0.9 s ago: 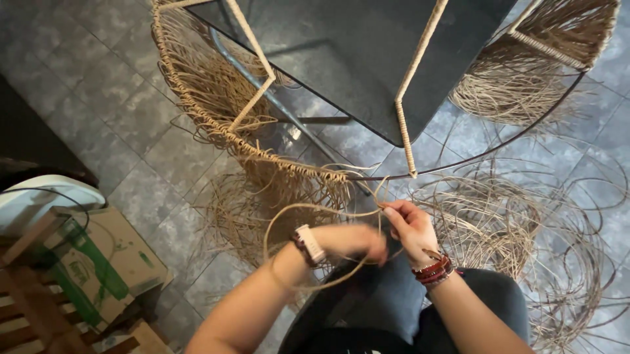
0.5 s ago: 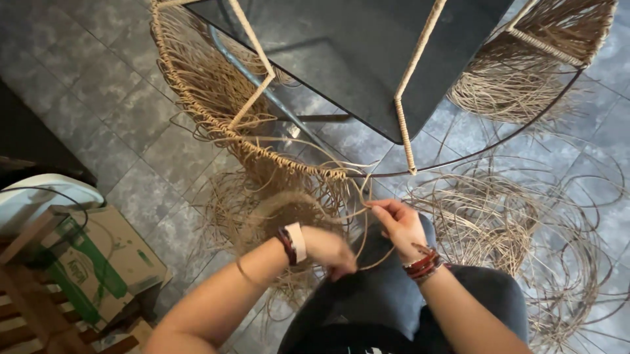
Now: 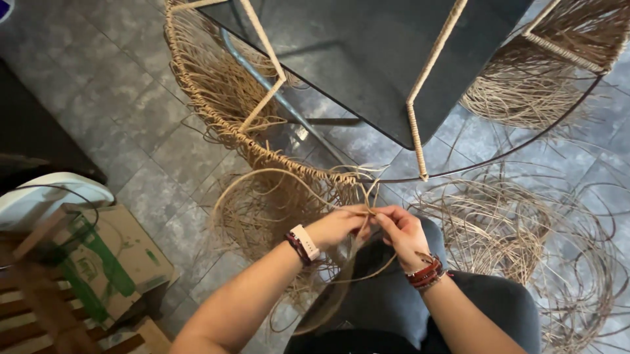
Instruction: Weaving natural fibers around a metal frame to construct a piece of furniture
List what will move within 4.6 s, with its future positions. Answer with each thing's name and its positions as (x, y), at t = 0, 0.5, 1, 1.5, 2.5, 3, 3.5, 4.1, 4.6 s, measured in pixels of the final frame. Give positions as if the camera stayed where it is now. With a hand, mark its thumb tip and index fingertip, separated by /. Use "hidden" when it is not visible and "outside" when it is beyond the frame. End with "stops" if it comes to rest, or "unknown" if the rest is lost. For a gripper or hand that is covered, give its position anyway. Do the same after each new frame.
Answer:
long tan fiber strand: (370, 209) (370, 209) (370, 209) (369, 210) (372, 191) (363, 202) (360, 205) (356, 198) hidden
left hand: (367, 230)/(374, 240) (360, 230)/(361, 226) (367, 212)/(362, 210) (359, 237)/(363, 233) (365, 161)/(363, 161) (352, 135)/(345, 144) (352, 221)/(357, 234) (340, 231)/(360, 214) (528, 246)/(530, 248)
right hand: (377, 215)/(372, 210) (381, 215)/(377, 209) (381, 214)/(376, 209) (379, 213)/(373, 209) (378, 205)/(374, 207) (371, 232)/(369, 239) (373, 220)/(371, 216) (364, 188)/(362, 174) (519, 263)/(516, 248)

